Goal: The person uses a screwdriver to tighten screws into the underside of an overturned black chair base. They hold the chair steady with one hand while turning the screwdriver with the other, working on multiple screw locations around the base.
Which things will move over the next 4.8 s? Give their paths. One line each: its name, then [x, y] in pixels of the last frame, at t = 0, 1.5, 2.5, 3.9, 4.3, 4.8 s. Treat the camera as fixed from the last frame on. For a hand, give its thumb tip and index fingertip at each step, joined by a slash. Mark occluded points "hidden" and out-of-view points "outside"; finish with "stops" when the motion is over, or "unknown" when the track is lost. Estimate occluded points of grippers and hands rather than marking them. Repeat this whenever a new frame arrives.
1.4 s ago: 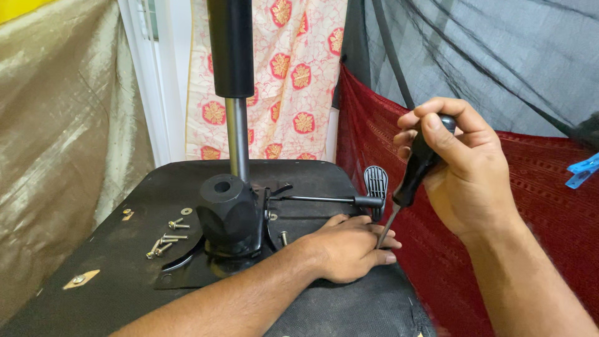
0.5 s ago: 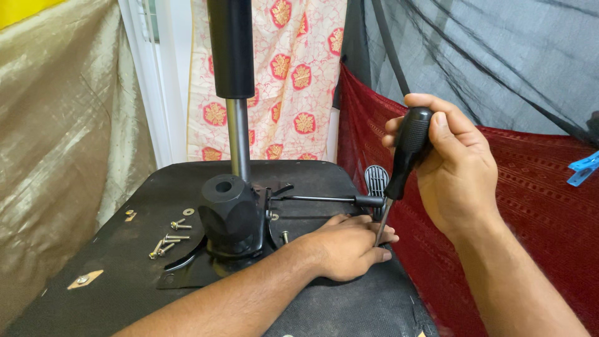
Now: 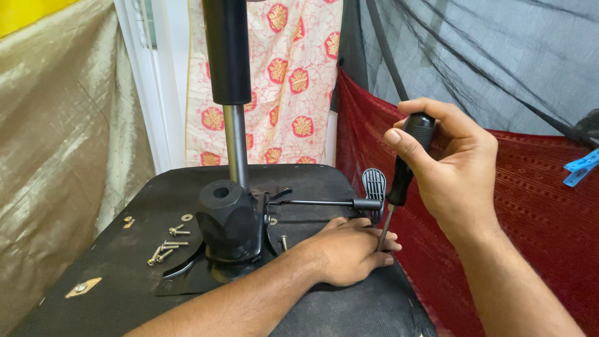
right hand: [390, 134]/[401, 109] [395, 136]/[394, 104] [389, 146]/[390, 113] [404, 138]/[392, 106] [391, 141]/[393, 110] [431, 133]/[414, 105]

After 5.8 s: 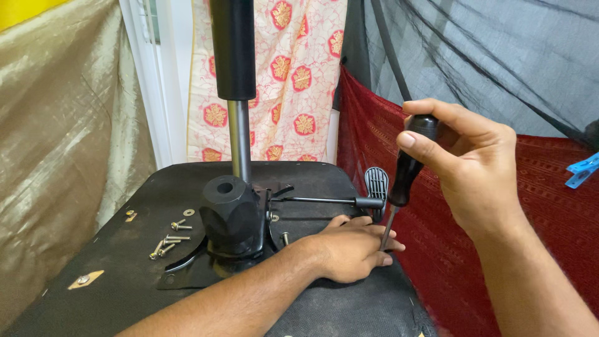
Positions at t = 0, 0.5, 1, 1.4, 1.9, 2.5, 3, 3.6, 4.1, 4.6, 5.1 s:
black-handled screwdriver: [405, 176] [413, 175] [416, 176] [415, 175] [416, 176] [423, 176] [419, 174] [418, 174] [420, 174] [427, 177] [416, 172]
right hand: [404, 139]/[408, 109] [421, 126]/[421, 107] [460, 116]/[436, 106] [452, 119]/[432, 106] [419, 126]/[426, 112] [478, 115]/[450, 100] [469, 112]/[443, 101] [450, 111]/[433, 104] [453, 112]/[437, 105] [484, 110]/[449, 106] [461, 111]/[433, 100]

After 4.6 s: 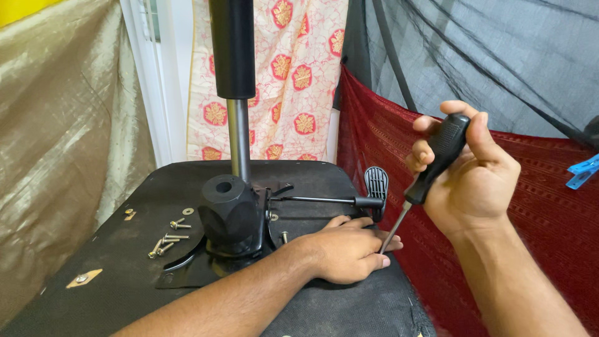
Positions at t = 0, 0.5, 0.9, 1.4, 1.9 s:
black-handled screwdriver: [427, 177] [415, 172] [419, 175] [430, 181] [416, 181]
left hand: [385, 264]/[398, 246] [388, 264]/[399, 247] [386, 263]/[399, 248] [384, 263]/[398, 245] [385, 263]/[391, 231]
right hand: [485, 110]/[449, 106] [461, 111]/[433, 100] [446, 120]/[437, 106] [497, 123]/[465, 123] [474, 124]/[437, 118]

